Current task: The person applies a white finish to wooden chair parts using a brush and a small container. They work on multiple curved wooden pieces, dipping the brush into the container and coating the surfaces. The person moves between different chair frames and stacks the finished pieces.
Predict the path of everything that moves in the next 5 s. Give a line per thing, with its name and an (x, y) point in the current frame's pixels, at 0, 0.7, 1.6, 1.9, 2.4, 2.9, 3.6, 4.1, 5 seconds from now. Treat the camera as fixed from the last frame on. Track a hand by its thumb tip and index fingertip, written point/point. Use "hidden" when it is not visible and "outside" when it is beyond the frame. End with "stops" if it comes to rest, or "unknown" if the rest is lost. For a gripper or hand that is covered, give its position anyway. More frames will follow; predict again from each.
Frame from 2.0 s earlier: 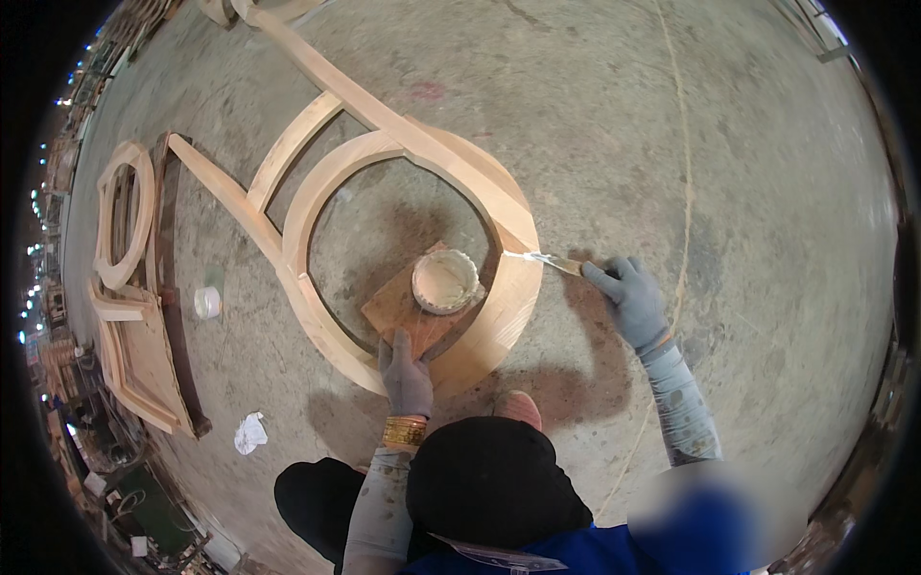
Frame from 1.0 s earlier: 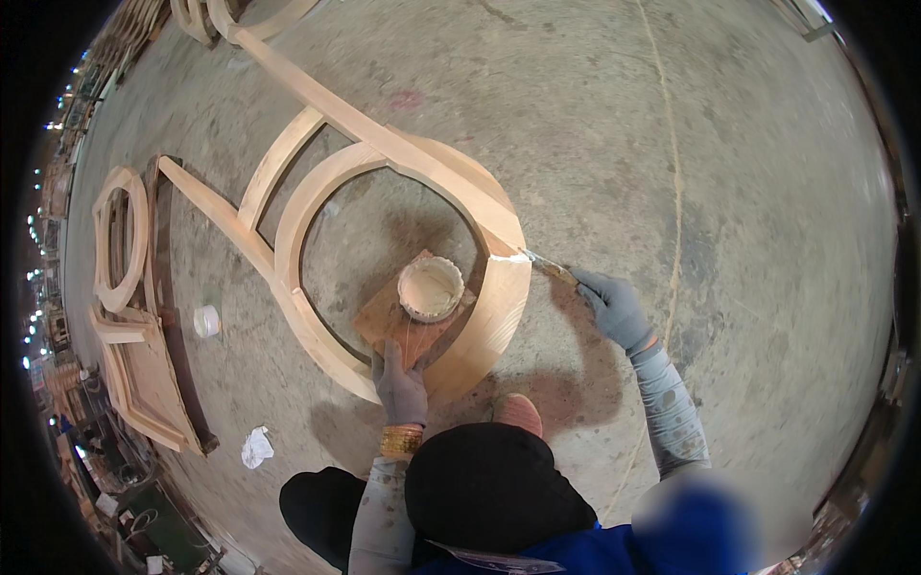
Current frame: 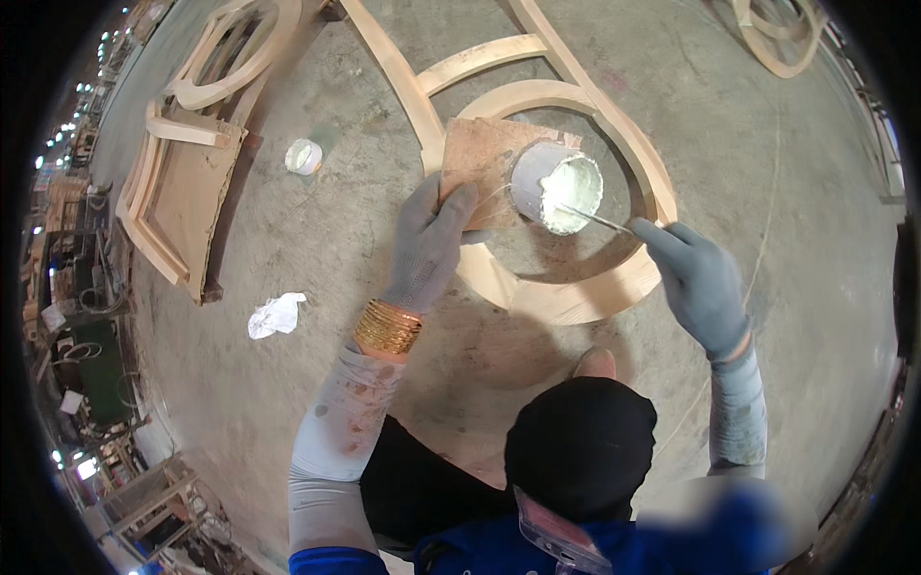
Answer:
cup of white finish on a wooden board: (535, 183) (379, 279) (441, 284) (442, 315) (442, 302) (409, 289) (402, 281) (399, 282) (343, 280)
thin wooden-handled brush: (612, 226) (462, 374) (537, 332) (553, 318) (549, 284) (557, 294) (560, 298) (570, 282) (570, 289)
left hand: (472, 186)/(479, 181) (284, 267)/(316, 229) (370, 281)/(392, 256) (404, 297)/(413, 282) (405, 288)/(412, 275) (373, 279)/(387, 270) (362, 276)/(375, 260) (357, 276)/(371, 263) (313, 299)/(326, 292)
right hand: (668, 255)/(648, 230) (501, 436)/(500, 388) (547, 376)/(544, 333) (586, 333)/(578, 315) (571, 288)/(573, 287) (576, 286)/(578, 287) (581, 298)/(581, 292) (587, 291)/(589, 288) (589, 303)/(588, 294)

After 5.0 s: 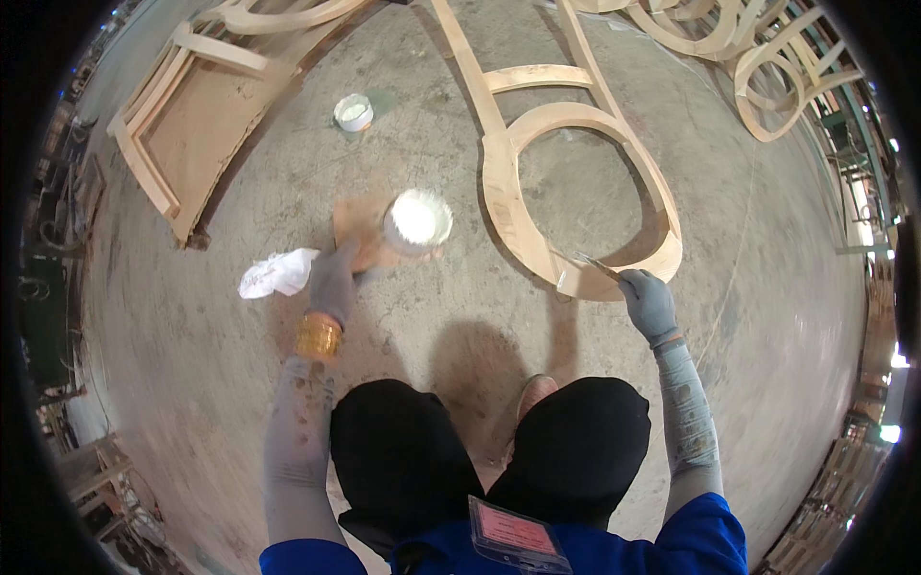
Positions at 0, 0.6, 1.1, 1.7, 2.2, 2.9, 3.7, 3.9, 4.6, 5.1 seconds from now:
wooden chair back frame with round opening: (554, 115) (554, 115) (554, 115) (554, 115) (560, 122) (565, 102) outside outside outside outside
cup of white finish on a wooden board: (404, 224) (450, 251) (562, 172) (602, 212) stops
thin wooden-handled brush: (606, 270) (602, 293) (711, 237) (693, 275) (682, 286) (675, 298) (609, 180) (664, 218) (753, 7) hidden
left hand: (357, 242)/(365, 241) (397, 254)/(411, 244) (528, 163)/(524, 158) (545, 177)/(527, 178) (546, 116)/(506, 119) (573, 123)/(533, 107) outside (555, 4)/outside outside (611, 6)/outside
right hand: (623, 282)/(620, 276) (640, 331)/(631, 308) (716, 261)/(709, 257) (693, 280)/(680, 277) (688, 287)/(672, 278) (680, 296)/(666, 291) (615, 177)/(599, 170) (656, 229)/(647, 231) (741, 11)/(742, 3) unknown

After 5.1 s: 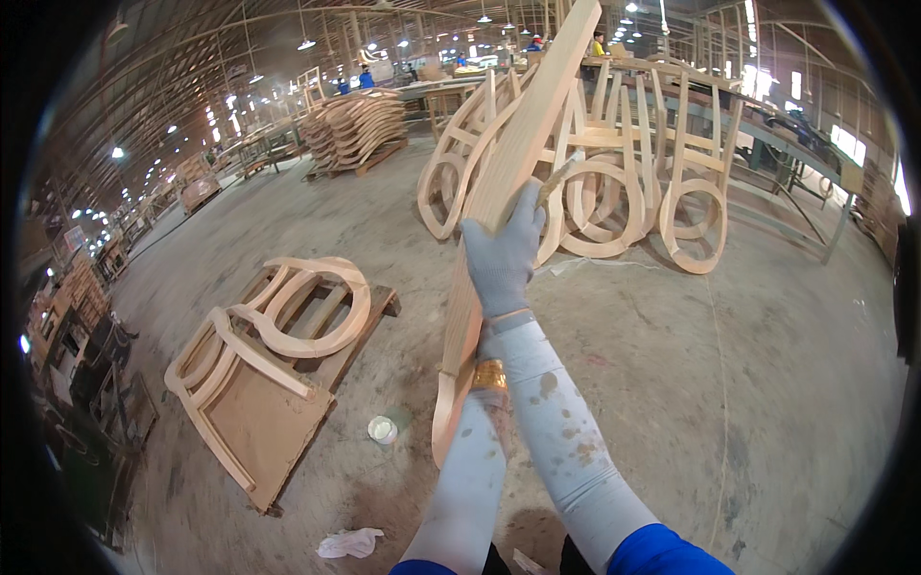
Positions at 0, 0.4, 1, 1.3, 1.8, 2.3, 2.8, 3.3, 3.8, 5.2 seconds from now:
wooden chair back frame with round opening: (486, 252) (487, 292) (478, 289) (521, 236) (559, 158) (584, 155) (584, 165) (583, 189) (596, 172) (596, 172)
cup of white finish on a wooden board: (589, 454) (589, 454) (589, 454) (589, 454) (589, 454) (589, 454) (589, 454) (589, 454) (589, 454) (609, 202)
thin wooden-handled brush: (550, 184) (543, 251) (607, 243) (638, 195) (641, 144) (641, 148) (644, 143) (678, 307) (611, 485) (624, 211)
left hand: (530, 326)/(517, 318) (421, 424)/(436, 418) (412, 240)/(401, 238) (432, 223)/(413, 217) (511, 146)/(492, 148) (549, 134)/(537, 134) (553, 136)/(543, 137) (553, 131)/(536, 130) (587, 301)/(586, 304) (590, 210)/(596, 207)
right hand: (457, 216)/(538, 186) (495, 264)/(544, 205) (579, 248)/(587, 228) (615, 207)/(625, 202) (633, 127)/(647, 129) (634, 135)/(643, 138) (631, 145)/(640, 147) (665, 308)/(680, 305) (600, 474)/(598, 486) (641, 222)/(637, 211)

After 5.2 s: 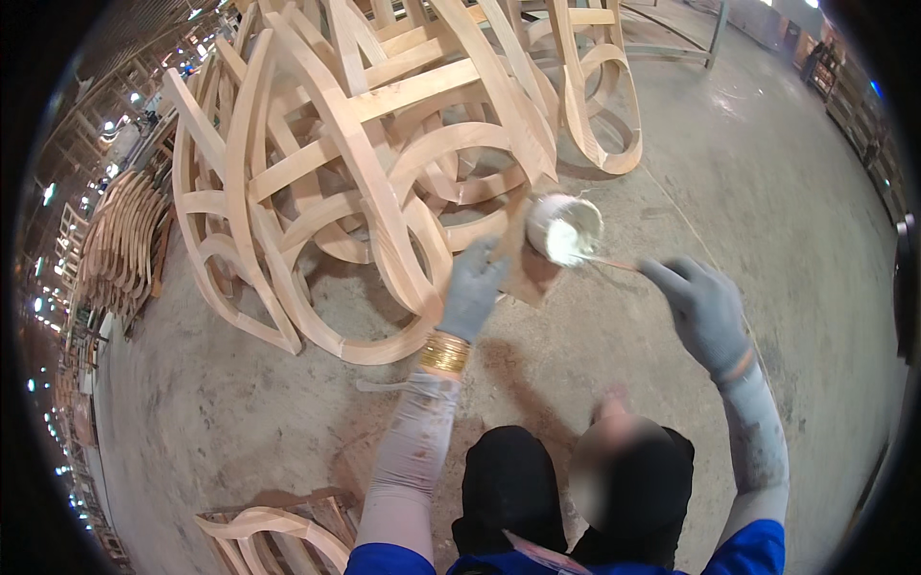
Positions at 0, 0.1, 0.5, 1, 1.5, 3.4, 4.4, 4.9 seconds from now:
cup of white finish on a wooden board: (553, 234) (525, 213) (429, 143) (334, 138) (327, 116) (390, 388) (379, 396) (377, 394)
thin wooden-handled brush: (616, 263) (564, 217) (473, 128) (403, 126) (414, 117) (458, 306) (458, 297) (462, 306)
left hand: (509, 259)/(511, 239) (474, 241)/(477, 223) (378, 184)/(373, 166) (290, 192)/(276, 176) (280, 176)/(257, 153) (393, 422)/(380, 418) (386, 426)/(372, 425) (386, 421)/(367, 419)
right hand: (673, 290)/(654, 263) (625, 248)/(597, 218) (530, 148)/(502, 129) (459, 125)/(437, 107) (471, 125)/(447, 111) (480, 318)/(475, 311) (480, 313)/(479, 311) (488, 322)/(476, 310)

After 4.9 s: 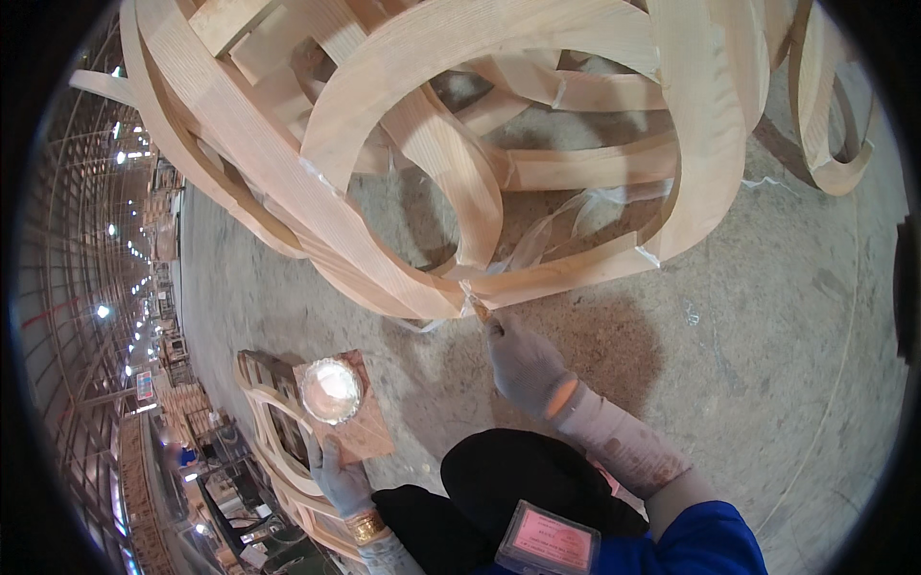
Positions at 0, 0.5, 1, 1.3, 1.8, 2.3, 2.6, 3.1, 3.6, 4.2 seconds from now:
thin wooden-handled brush: (481, 309) (487, 319) (492, 315) (493, 323) (494, 304) (485, 300) (480, 299) (482, 305) stops
right hand: (503, 352)/(499, 320) (517, 361)/(506, 327) (519, 362)/(507, 328) (522, 368)/(509, 334) (521, 346)/(509, 314) (507, 330)/(501, 306) (500, 335)/(495, 305) (504, 347)/(499, 312) (511, 336)/(506, 309) (515, 342)/(505, 312)

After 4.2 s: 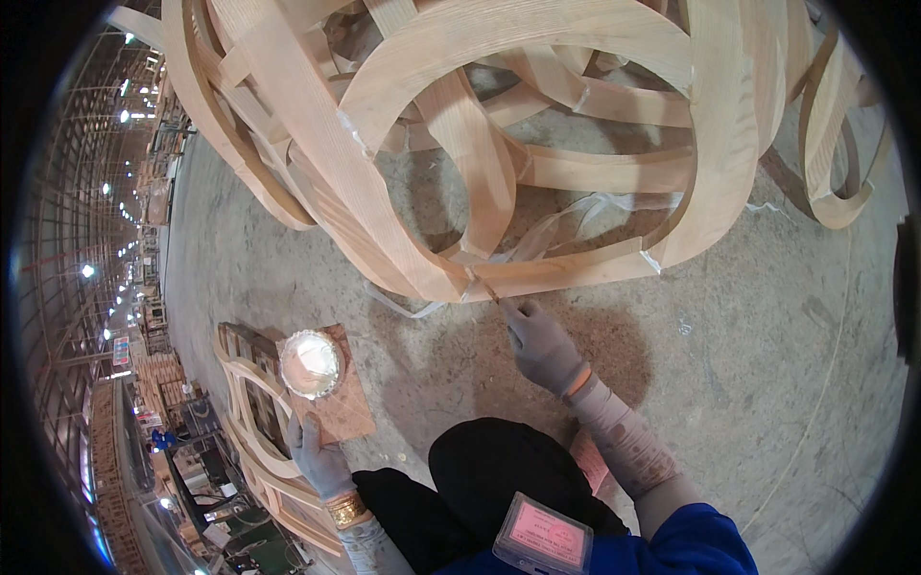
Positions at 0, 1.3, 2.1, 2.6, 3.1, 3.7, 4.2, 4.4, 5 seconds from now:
cup of white finish on a wooden board: (317, 371) hidden (325, 364) (385, 347) (242, 339) (125, 359) (116, 355) (119, 354) (141, 330)
thin wooden-handled brush: (491, 292) (494, 285) (512, 327) (461, 377) (281, 413) (152, 530) (148, 501) (176, 490) (214, 495)
right hand: (514, 333)/(507, 301) (517, 314)/(508, 287) (520, 356)/(506, 332) (514, 405)/(481, 373) (383, 466)/(329, 429) outside/(195, 562) (256, 556)/(198, 538) (277, 535)/(211, 515) (285, 533)/(228, 494)

